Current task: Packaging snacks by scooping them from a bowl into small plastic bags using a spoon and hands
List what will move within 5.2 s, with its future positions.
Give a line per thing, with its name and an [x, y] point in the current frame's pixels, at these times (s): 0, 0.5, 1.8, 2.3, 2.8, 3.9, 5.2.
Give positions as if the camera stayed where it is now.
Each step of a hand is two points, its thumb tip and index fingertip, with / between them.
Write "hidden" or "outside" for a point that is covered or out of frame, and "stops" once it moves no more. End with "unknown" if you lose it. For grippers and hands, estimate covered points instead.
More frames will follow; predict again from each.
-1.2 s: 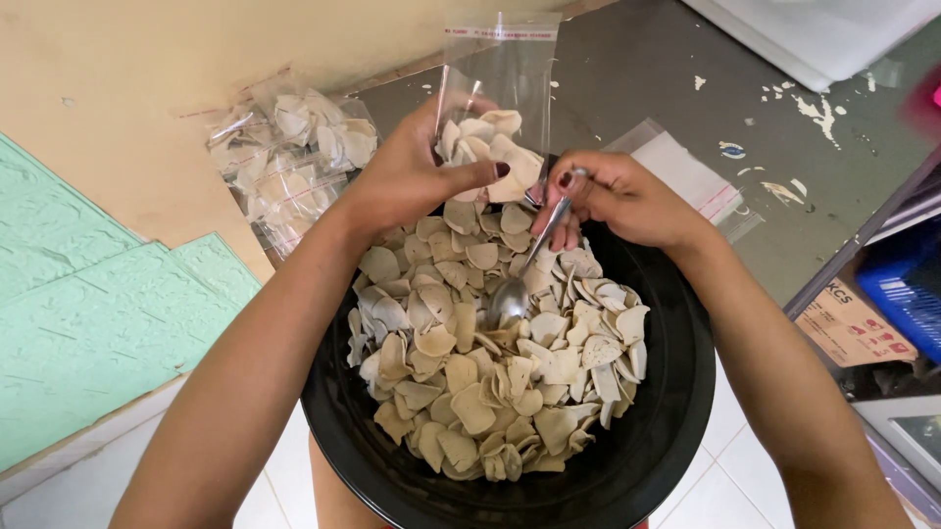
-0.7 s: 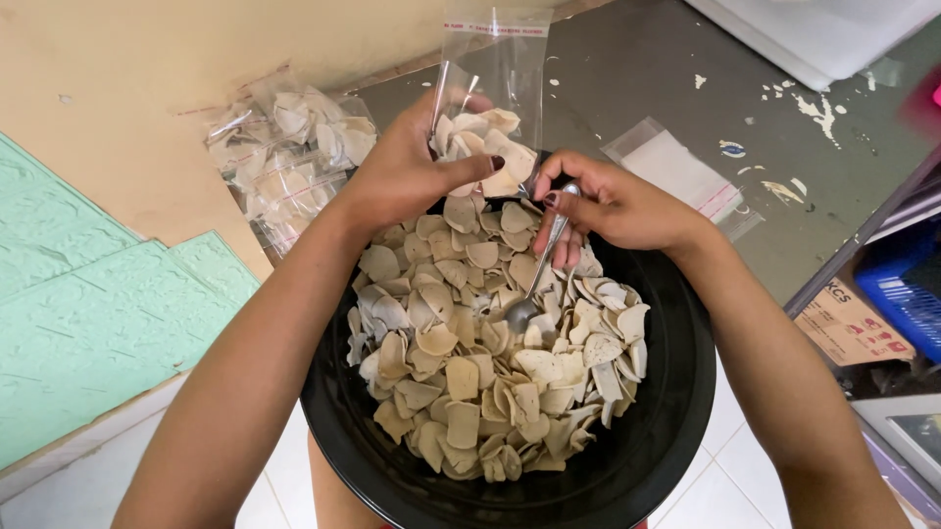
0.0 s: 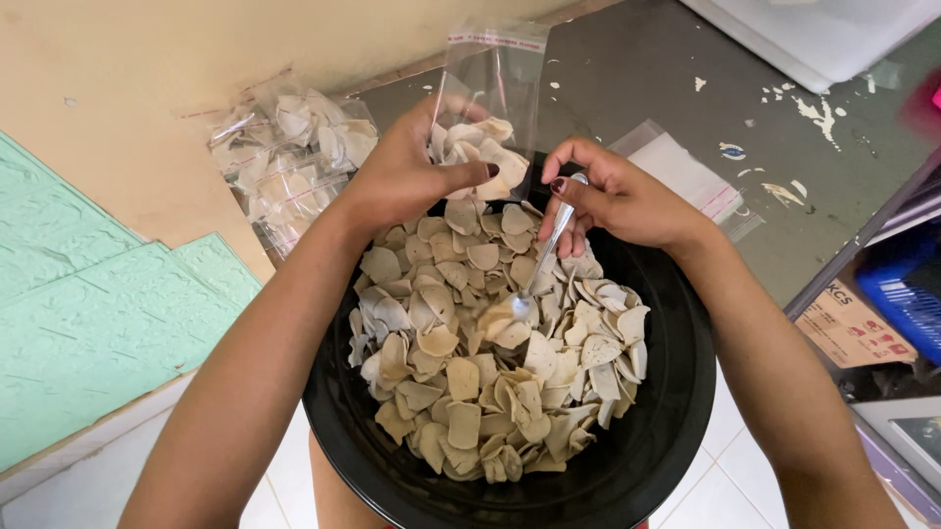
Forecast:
clear plastic bag of crackers: [484, 123] [480, 128] [485, 133] [487, 140] [487, 216] [486, 168] [497, 158]
metal spoon: [545, 253] [554, 222] [533, 263] [541, 249] [589, 191] [582, 87] [557, 219]
left hand: [491, 173]/[486, 131] [485, 179]/[483, 131] [487, 180]/[485, 140] [483, 189]/[485, 137] [459, 252]/[484, 166] [474, 234]/[493, 177] [493, 205]/[489, 176]
right hand: [559, 182]/[547, 183] [583, 141]/[583, 140] [546, 224]/[524, 217] [564, 197]/[544, 179] [650, 94]/[623, 113] [697, 92]/[659, 97] [591, 142]/[575, 155]

